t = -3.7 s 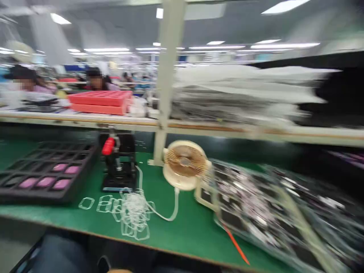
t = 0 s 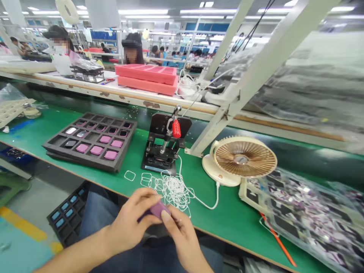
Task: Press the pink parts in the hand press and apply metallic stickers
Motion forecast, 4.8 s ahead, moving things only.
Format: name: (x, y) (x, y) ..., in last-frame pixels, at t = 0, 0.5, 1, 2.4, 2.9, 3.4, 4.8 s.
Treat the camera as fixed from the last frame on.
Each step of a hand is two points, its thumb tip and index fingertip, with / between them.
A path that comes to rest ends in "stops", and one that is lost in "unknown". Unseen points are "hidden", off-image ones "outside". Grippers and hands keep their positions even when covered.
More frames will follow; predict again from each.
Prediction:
red-handled press lever: (176, 129) (176, 129) (176, 129) (176, 129) (176, 129) (180, 83) (176, 127)
black tweezers: (170, 212) (193, 148) (216, 111) (114, 141) (104, 130) (183, 78) hidden
pink smartwatch body: (159, 210) (155, 176) (154, 166) hidden hidden (158, 157) hidden
pink smartwatch body: hidden hidden (157, 154) (108, 139) (92, 136) stops
left hand: (155, 213)/(162, 199) (156, 177)/(159, 175) (154, 170)/(157, 168) (159, 158)/(160, 154) unknown
right hand: (161, 210)/(166, 226) (179, 142)/(179, 126) (194, 112)/(191, 114) (107, 145)/(108, 138) (101, 129)/(104, 130) (175, 79)/(178, 93) unknown

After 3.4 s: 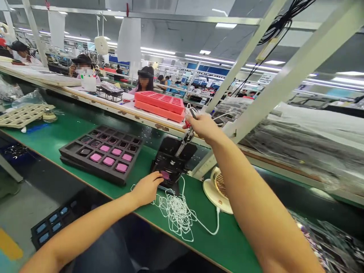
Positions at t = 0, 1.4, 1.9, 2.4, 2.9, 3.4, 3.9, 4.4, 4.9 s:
red-handled press lever: (189, 115) (187, 151) stops
black tweezers: (193, 114) hidden hidden (190, 229) (182, 239) (180, 245) (199, 214) (209, 207) (311, 272)
pink smartwatch body: hidden (97, 142) (131, 178) (160, 205) (161, 209) (160, 213) (155, 205) (160, 205) (152, 219)
left hand: (155, 185)/(165, 180) (102, 140)/(100, 139) (130, 170)/(130, 170) (159, 200)/(163, 193) (167, 211)/(168, 200) (167, 212)/(167, 203) (156, 200)/(159, 195) (158, 197)/(162, 192) (152, 214)/(151, 205)

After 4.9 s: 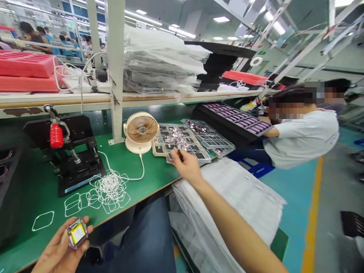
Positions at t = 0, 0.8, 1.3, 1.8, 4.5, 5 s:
black tweezers: (180, 155) (146, 185) (111, 215) (93, 227) hidden hidden
pink smartwatch body: (77, 233) (75, 244) (64, 225) (57, 233) hidden hidden
pink watch back cover: hidden hidden (86, 228) (76, 238) hidden hidden
left hand: (72, 230)/(72, 217) (65, 234)/(74, 226) (53, 230)/(57, 215) (57, 240)/(46, 233) unknown

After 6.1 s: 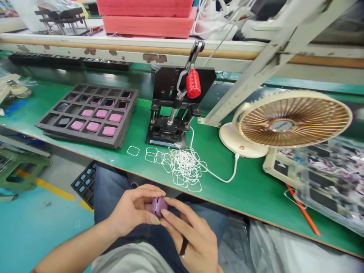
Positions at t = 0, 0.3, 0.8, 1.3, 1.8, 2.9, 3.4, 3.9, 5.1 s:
red-handled press lever: (193, 83) (193, 83) (193, 83) (193, 83) (187, 86) (197, 17) (197, 17) (197, 17) (186, 77)
black tweezers: (184, 246) (179, 247) hidden hidden hidden (181, 140) (177, 162) hidden (193, 119)
pink smartwatch body: hidden hidden hidden hidden hidden (176, 132) (165, 145) (75, 111) (76, 111)
pink smartwatch body: (158, 206) (158, 205) (161, 199) (168, 198) (167, 142) (162, 131) hidden hidden hidden
pink watch back cover: (162, 206) (161, 204) (163, 199) (168, 199) hidden hidden hidden hidden hidden
left hand: (158, 225)/(159, 195) (159, 223)/(159, 193) (157, 194)/(158, 185) (162, 204)/(171, 195) (167, 145)/(168, 144) (160, 133)/(167, 130) (174, 143)/(176, 136) unknown
right hand: (167, 219)/(161, 211) (169, 218)/(160, 209) (164, 205)/(165, 198) (171, 199)/(171, 212) (181, 102)/(186, 72) (180, 137)/(174, 126) (158, 152)/(158, 138) (64, 111)/(72, 107) (182, 90)/(179, 75)

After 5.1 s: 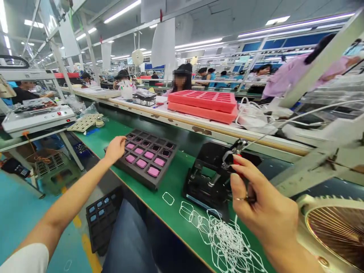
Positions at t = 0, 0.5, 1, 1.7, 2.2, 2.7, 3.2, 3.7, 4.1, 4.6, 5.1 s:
red-handled press lever: (239, 162) (247, 169) stops
black tweezers: (247, 199) outside outside outside outside outside outside hidden hidden hidden hidden
pink smartwatch body: hidden hidden (161, 181) (217, 265) (213, 262) (207, 248) (207, 249) outside outside outside (218, 253)
left hand: (129, 143)/(129, 140) (132, 142)/(129, 139) (161, 176)/(164, 173) outside/(228, 259) outside/(224, 257) (214, 249)/(214, 240) (210, 241)/(212, 233) outside outside (234, 272)/(227, 260) (213, 244)/(211, 240)
right hand: (238, 174)/(235, 163) (295, 255)/(280, 262) outside outside outside outside/(256, 272) outside unknown

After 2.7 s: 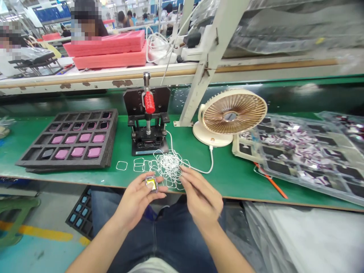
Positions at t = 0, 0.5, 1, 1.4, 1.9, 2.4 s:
black tweezers: (196, 190) (221, 177) outside (337, 160) outside hidden
pink smartwatch body: (151, 184) (154, 184) (172, 205) (172, 207) (173, 194) (154, 184)
left hand: (153, 182)/(155, 174) (150, 178)/(154, 170) (166, 197)/(166, 189) (167, 198)/(167, 192) (167, 187)/(166, 180) (149, 181)/(150, 177)
right hand: (180, 180)/(177, 176) (208, 165)/(193, 169) (345, 166)/(341, 171) (319, 162)/(315, 162) (325, 159)/(312, 152) (165, 190)/(160, 187)

